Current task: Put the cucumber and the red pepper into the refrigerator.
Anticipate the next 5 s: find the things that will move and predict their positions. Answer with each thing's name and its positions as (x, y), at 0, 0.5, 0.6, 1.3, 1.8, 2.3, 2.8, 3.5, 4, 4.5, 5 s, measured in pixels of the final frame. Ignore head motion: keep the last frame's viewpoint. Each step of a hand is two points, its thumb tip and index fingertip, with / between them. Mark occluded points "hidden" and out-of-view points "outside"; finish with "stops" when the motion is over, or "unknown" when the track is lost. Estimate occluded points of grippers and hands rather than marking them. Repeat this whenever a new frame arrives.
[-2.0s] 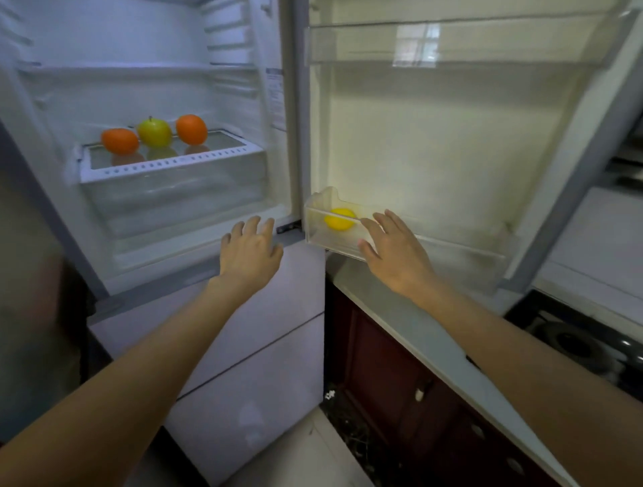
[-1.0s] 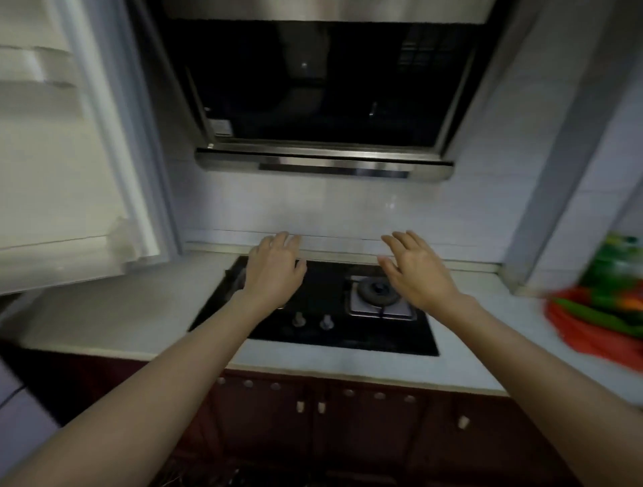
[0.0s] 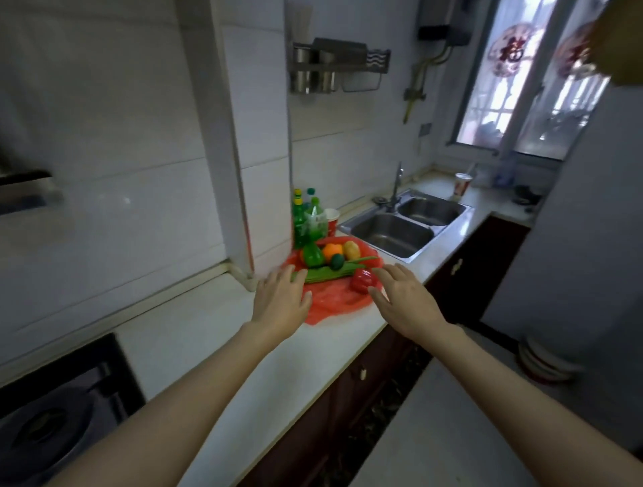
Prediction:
red bell pepper: (363, 280) (363, 280) (363, 280) (363, 280) (363, 280) (361, 266) (353, 291) outside hidden hidden hidden
small dark green oval fruit: (337, 261) (337, 261) (337, 261) (337, 261) (337, 261) (340, 256) (339, 327) outside hidden hidden hidden
left hand: (309, 288)/(305, 268) (366, 277)/(359, 262) (368, 276)/(360, 262) (344, 275)/(335, 264) (341, 273)/(340, 257) (341, 270)/(341, 254) (352, 338)/(333, 321) outside unknown
right hand: (369, 285)/(373, 266) (415, 274)/(415, 262) (413, 272)/(412, 259) (364, 266)/(361, 257) (355, 282)/(354, 265) (361, 270)/(356, 253) (363, 299)/(344, 281) outside unknown

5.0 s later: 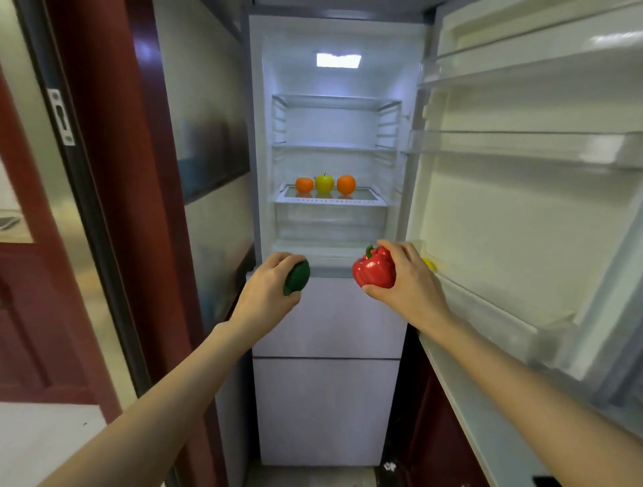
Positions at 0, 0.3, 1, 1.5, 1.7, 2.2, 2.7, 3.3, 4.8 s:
red bell pepper: (375, 268) (353, 221) (341, 141) (349, 131) (350, 135) (349, 136) (345, 133) (345, 133) hidden
small dark green oval fruit: (295, 277) (293, 234) (310, 174) (316, 156) (315, 154) (301, 152) (307, 165) (367, 217) (454, 291)
left hand: (297, 291)/(303, 257) (296, 245)/(299, 218) (310, 183)/(314, 165) (313, 168)/(319, 150) (314, 167)/(319, 150) (303, 165)/(306, 147) (309, 174)/(312, 157) (369, 226)/(375, 208) (467, 273)/(482, 269)
right hand: (363, 287)/(377, 241) (344, 236)/(357, 199) (334, 148)/(346, 125) (341, 134)/(356, 120) (342, 140)/(356, 125) (340, 137)/(355, 127) (349, 133)/(352, 129) (388, 189)/(394, 183) (476, 311)/(500, 311)

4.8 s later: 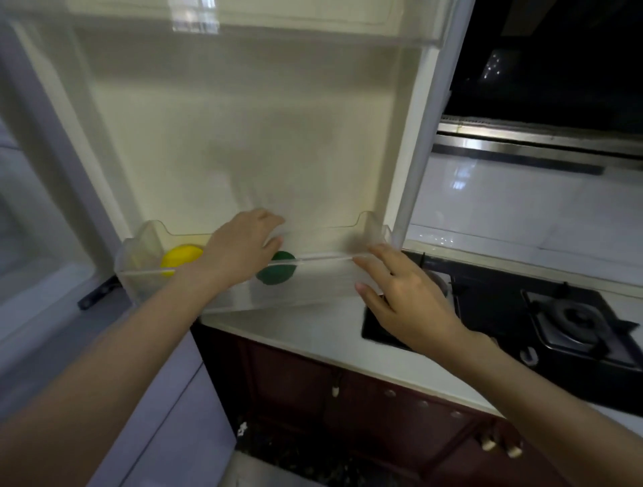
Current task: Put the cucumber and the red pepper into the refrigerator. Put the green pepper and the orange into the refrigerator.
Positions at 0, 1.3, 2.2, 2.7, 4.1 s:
left hand: (279, 236)/(281, 218) outside outside outside outside
right hand: (359, 282)/(358, 259) outside outside outside outside

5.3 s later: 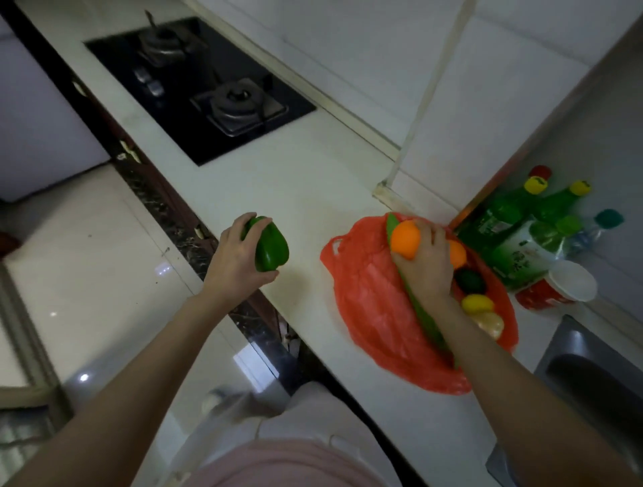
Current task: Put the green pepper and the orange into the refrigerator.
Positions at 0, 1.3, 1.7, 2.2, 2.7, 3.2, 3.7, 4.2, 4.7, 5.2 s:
green bell pepper: (266, 244) outside outside outside outside outside outside outside outside outside
orange: (408, 240) outside outside outside outside outside outside outside outside outside
left hand: (278, 276)/(268, 220) outside outside outside outside outside outside outside outside outside
right hand: (393, 254)/(417, 223) outside outside outside outside outside outside outside outside outside

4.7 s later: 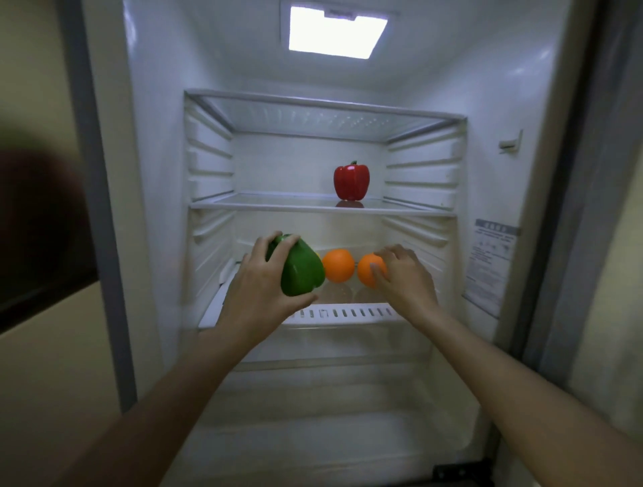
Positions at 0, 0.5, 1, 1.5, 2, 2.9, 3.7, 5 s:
green bell pepper: (297, 266) (334, 162) (324, 177) (325, 178) (289, 180) (289, 180) hidden hidden
left hand: (318, 295)/(297, 234) (348, 190)/(335, 136) (343, 191)/(328, 155) (348, 185)/(332, 152) (339, 233)/(324, 200) outside/(342, 434) unknown
right hand: (376, 261)/(378, 253) (403, 208)/(403, 195) (403, 198)/(405, 184) (399, 205)/(402, 183) (405, 268)/(406, 236) outside unknown

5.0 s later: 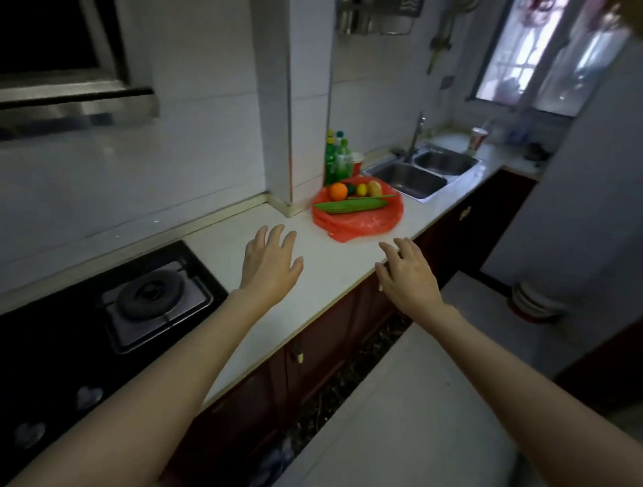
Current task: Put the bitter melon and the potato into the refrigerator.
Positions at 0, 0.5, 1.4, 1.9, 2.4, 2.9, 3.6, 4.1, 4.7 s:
long green bitter melon: (351, 206) (351, 206) (351, 206) (351, 206) (352, 205) (354, 206) (345, 208) (339, 217) (315, 300)
potato: (374, 189) (374, 189) (374, 189) (374, 189) (374, 189) (374, 189) (373, 194) (370, 184) (327, 213)
left hand: (300, 255)/(291, 229) (390, 244)/(385, 227) (383, 207)/(375, 195) (373, 196)/(363, 187) (368, 207)/(362, 196) (366, 214)/(363, 200) (359, 204)/(351, 197) (353, 217)/(345, 203) (338, 288)/(317, 270)
right hand: (379, 263)/(386, 241) (458, 254)/(465, 240) (419, 205)/(419, 197) (401, 192)/(396, 186) (400, 188)/(395, 189) (398, 178)/(391, 178) (379, 199)/(368, 190) (375, 193)/(366, 179) (338, 226)/(317, 206)

